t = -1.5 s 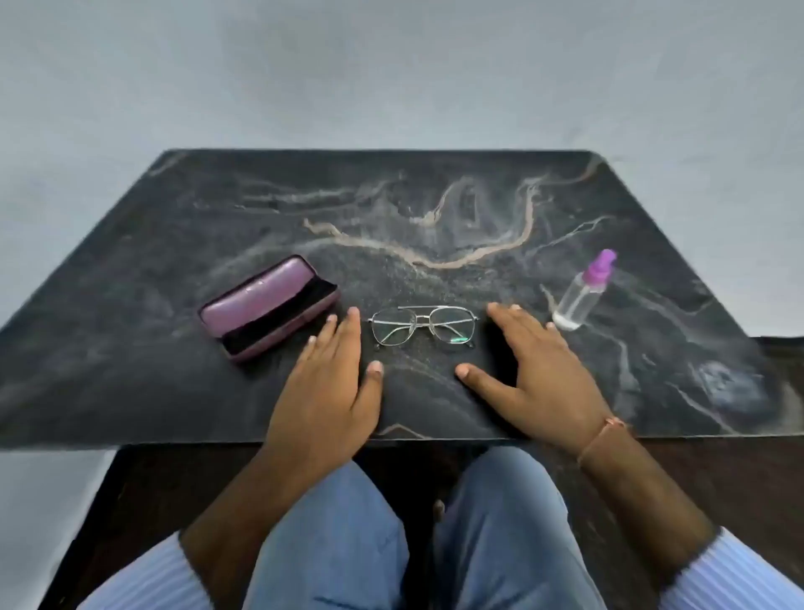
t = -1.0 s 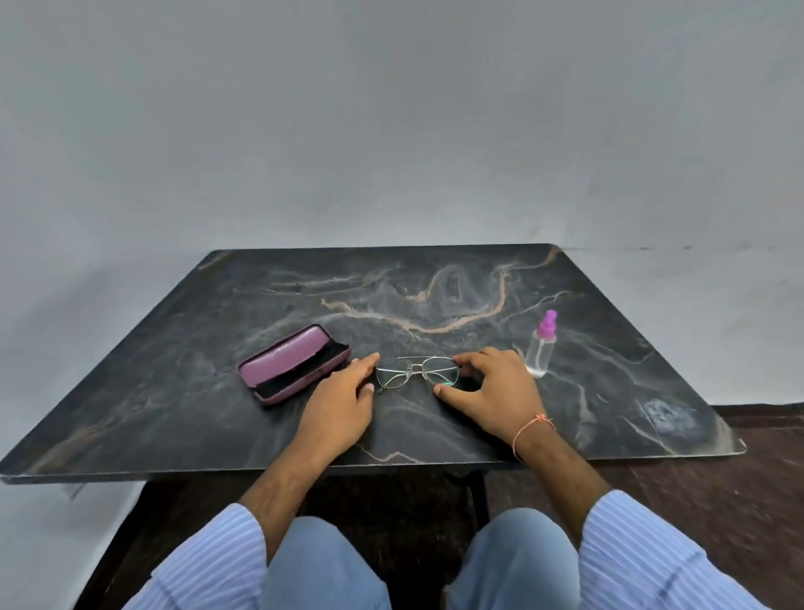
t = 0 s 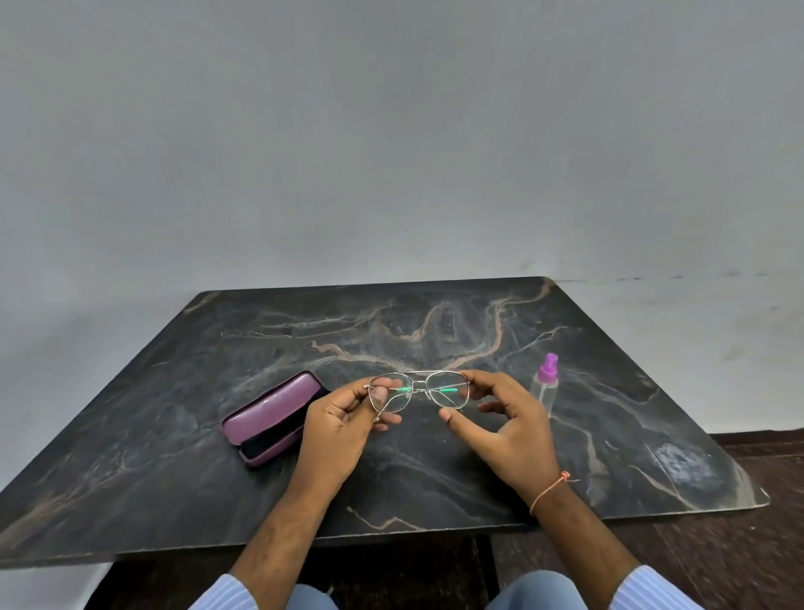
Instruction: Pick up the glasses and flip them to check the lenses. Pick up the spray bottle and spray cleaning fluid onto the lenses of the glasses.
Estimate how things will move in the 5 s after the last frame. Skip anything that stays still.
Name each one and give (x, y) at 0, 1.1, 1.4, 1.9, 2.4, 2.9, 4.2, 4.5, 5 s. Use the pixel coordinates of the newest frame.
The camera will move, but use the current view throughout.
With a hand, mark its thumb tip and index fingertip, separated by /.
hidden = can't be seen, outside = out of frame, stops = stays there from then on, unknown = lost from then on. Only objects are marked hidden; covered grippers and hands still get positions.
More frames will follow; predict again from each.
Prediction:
clear spray bottle with purple cap: (545, 384) (545, 384) (545, 384) (545, 384) (545, 384) (545, 384) (539, 379) (511, 383) (484, 401)
left hand: (380, 389)/(391, 382) (361, 396)/(376, 357) (356, 395)/(365, 349) (359, 397)/(366, 349) (362, 394)/(371, 352) (374, 398)/(389, 391) (369, 386)/(385, 387) stops
right hand: (445, 415)/(459, 375) (455, 413)/(471, 369) (449, 411)/(464, 378) (454, 378)/(452, 369) (466, 373)/(465, 359) (480, 370)/(481, 365) (520, 390)/(549, 346) (496, 393)/(521, 342) (470, 402)/(467, 363)

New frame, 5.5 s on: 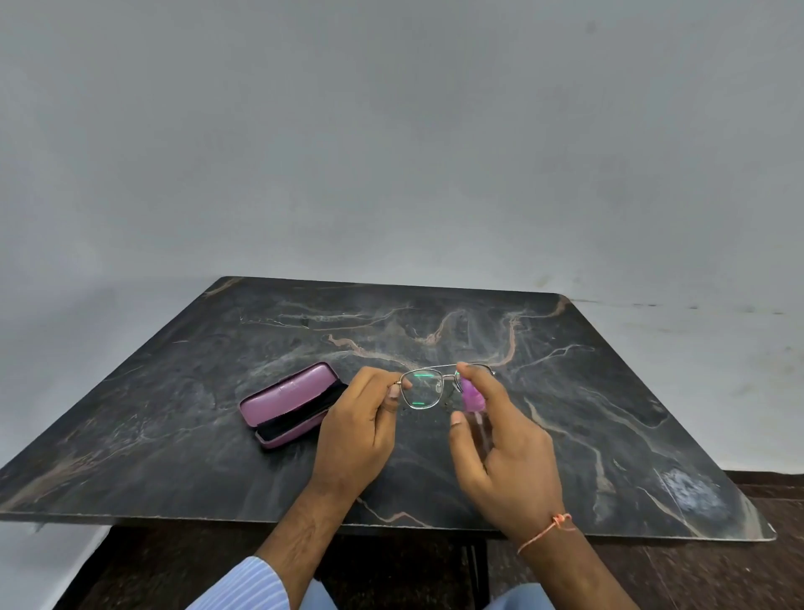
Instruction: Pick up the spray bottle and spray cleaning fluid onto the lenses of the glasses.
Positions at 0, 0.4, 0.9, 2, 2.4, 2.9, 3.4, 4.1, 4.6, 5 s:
metal-framed glasses: (443, 385) (448, 380) (447, 384) (438, 396) (420, 393) (424, 377) (445, 373) (442, 430) (432, 419) (407, 385)
clear spray bottle with purple cap: (476, 415) (444, 418) (560, 397) (566, 416) (566, 416) (566, 416) (566, 416) (566, 416) (566, 416) (543, 406)
left hand: (392, 381)/(406, 386) (392, 383)/(404, 383) (389, 382)/(405, 383) (375, 389)/(392, 395) (354, 387)/(377, 375) (331, 378)/(346, 341) (415, 376)/(424, 366) (411, 380)/(417, 370) (392, 384)/(399, 374) (382, 376)/(386, 368)
right hand: (455, 420)/(457, 368) (430, 424)/(426, 380) (536, 398)/(555, 374) (501, 407)/(478, 406) (477, 375)/(470, 385) (448, 348)/(431, 361) (406, 406)/(417, 429) (493, 420)/(497, 413) (531, 422)/(582, 369) (522, 423)/(546, 372)

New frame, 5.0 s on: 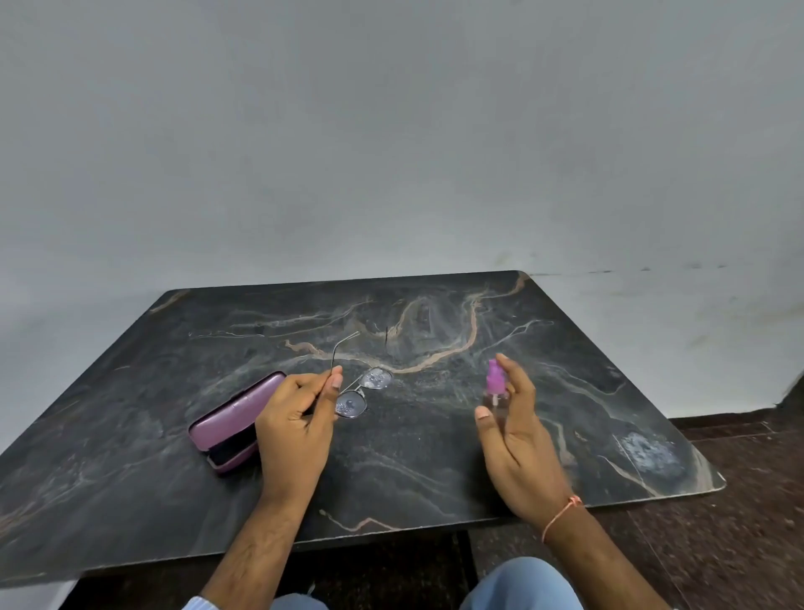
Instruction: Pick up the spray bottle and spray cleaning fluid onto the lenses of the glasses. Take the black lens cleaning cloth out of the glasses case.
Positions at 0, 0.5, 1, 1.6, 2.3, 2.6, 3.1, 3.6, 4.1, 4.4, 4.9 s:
metal-framed glasses: (362, 387) (355, 398) (348, 399) (350, 408) (336, 414) (344, 411) (355, 415) (364, 426) (370, 430) (393, 401) (407, 405)
clear spray bottle with purple cap: (496, 392) (424, 389) (423, 401) (408, 406) (382, 420) (441, 396) (529, 376) (531, 382) stops
left hand: (334, 381)/(338, 372) (338, 381)/(344, 372) (332, 379)/(334, 366) (335, 381)/(337, 365) (335, 381)/(336, 365) (329, 379)/(332, 363) (330, 381)/(331, 365) (332, 385)/(334, 369) (337, 393)/(337, 371) (343, 409)/(348, 388) (367, 443)/(373, 431)
right hand: (481, 411)/(498, 357) (415, 394)/(406, 356) (416, 407)/(405, 370) (398, 412)/(389, 371) (373, 429)/(363, 386) (428, 405)/(435, 356) (512, 380)/(524, 354) (521, 381)/(527, 387) (450, 401)/(440, 423) (469, 405)/(460, 416) (473, 425)/(473, 431)

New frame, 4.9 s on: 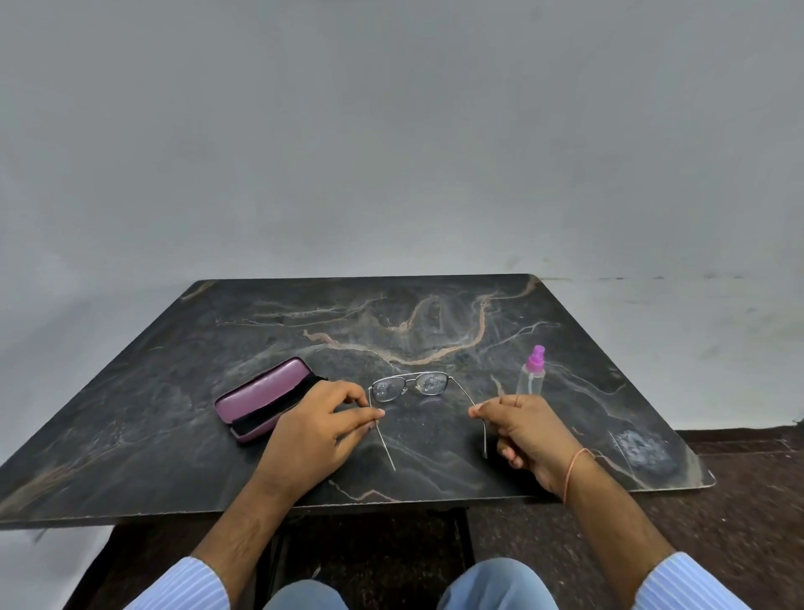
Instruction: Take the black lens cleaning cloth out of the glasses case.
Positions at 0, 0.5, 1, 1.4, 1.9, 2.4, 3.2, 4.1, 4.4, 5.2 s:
black lens cleaning cloth: (273, 407) (273, 407) (273, 407) (273, 407) (248, 419) (247, 424) (276, 394) (343, 451) (356, 467) (377, 454)
left hand: (374, 424)/(381, 413) (374, 431)/(382, 410) (246, 403)/(251, 389) (272, 422)/(264, 396) (277, 422)/(266, 393) (283, 432)/(266, 395) (282, 423)/(265, 396) (340, 423)/(361, 424) (355, 449)/(331, 378) (361, 420)/(364, 395)
right hand: (474, 413)/(473, 419) (474, 413)/(477, 427) (487, 391)/(483, 395) (349, 395)/(349, 402) (281, 402)/(303, 417) (289, 411)/(294, 414) (313, 392)/(325, 393) (378, 433)/(376, 402) (389, 429)/(386, 401) (401, 438)/(394, 398)

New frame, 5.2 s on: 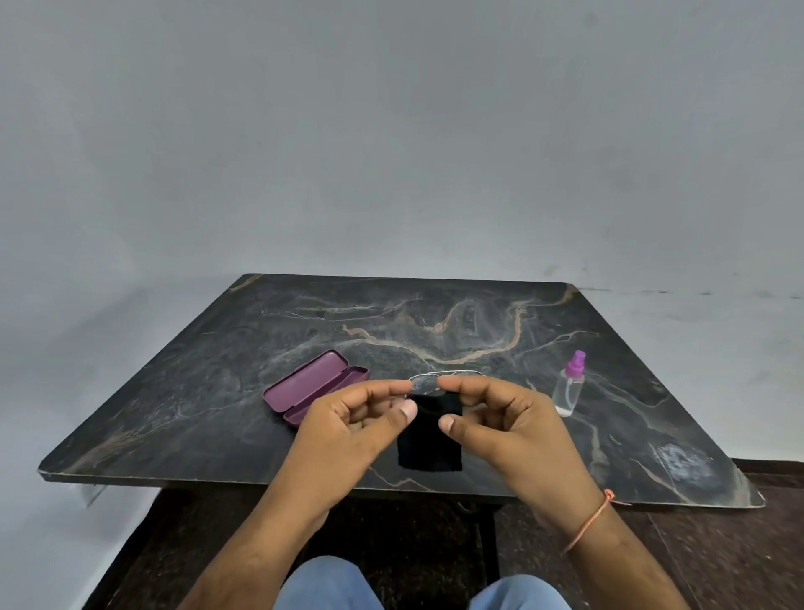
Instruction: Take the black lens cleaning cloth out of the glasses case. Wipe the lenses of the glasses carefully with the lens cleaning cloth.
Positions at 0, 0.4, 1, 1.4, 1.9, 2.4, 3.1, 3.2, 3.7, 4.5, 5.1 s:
metal-framed glasses: (442, 376) (442, 376) (442, 376) (442, 376) (442, 376) (445, 373) (436, 368) (430, 360) (436, 356) (441, 356) (433, 362)
black lens cleaning cloth: (430, 433) (436, 430) (434, 440) (437, 434) (470, 434) (514, 428) (437, 451) (434, 457) (450, 389) (460, 387) (465, 383)
left hand: (408, 406)/(411, 383) (419, 422)/(422, 391) (422, 418)/(421, 408) (428, 405)/(425, 408) (383, 399)/(396, 374) (410, 392)/(415, 381) (399, 346)/(398, 348) (393, 338)/(392, 337) (386, 346)/(388, 340) (418, 417)/(416, 365) (414, 418)/(409, 374)
right hand: (444, 426)/(440, 387) (455, 421)/(453, 383) (452, 420)/(449, 410) (450, 416)/(437, 405) (475, 421)/(465, 415) (523, 413)/(508, 413) (441, 437)/(431, 441) (439, 443)/(429, 447) (463, 385)/(449, 377) (472, 379)/(455, 378) (471, 384)/(456, 373)

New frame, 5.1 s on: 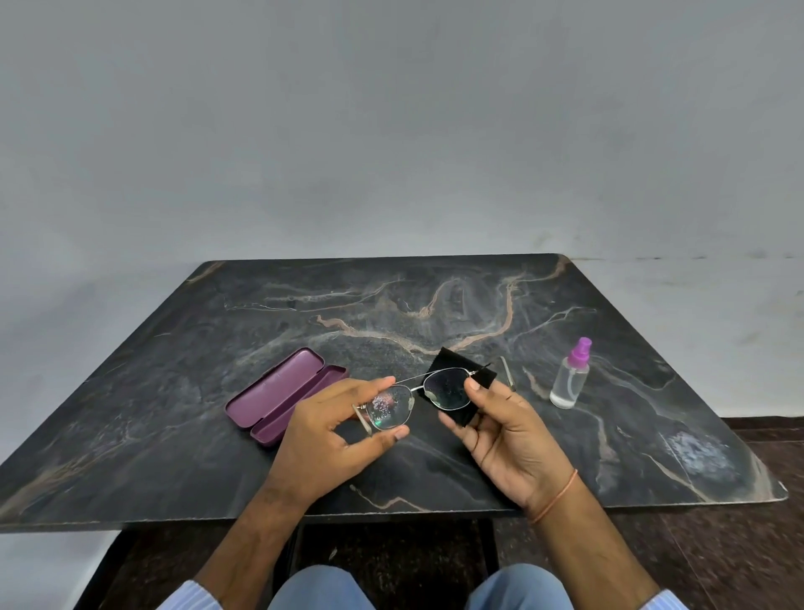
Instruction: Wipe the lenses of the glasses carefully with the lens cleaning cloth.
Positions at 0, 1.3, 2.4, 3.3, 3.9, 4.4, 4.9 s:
black lens cleaning cloth: (457, 386) (457, 399) (439, 394) (449, 404) (439, 408) (452, 394) (442, 404)
right hand: (463, 387)/(446, 375) (456, 383)/(441, 377) (456, 386)/(427, 382) (453, 378)/(433, 380) (457, 374)/(424, 385) (456, 383)/(440, 372) (457, 379)/(434, 383)

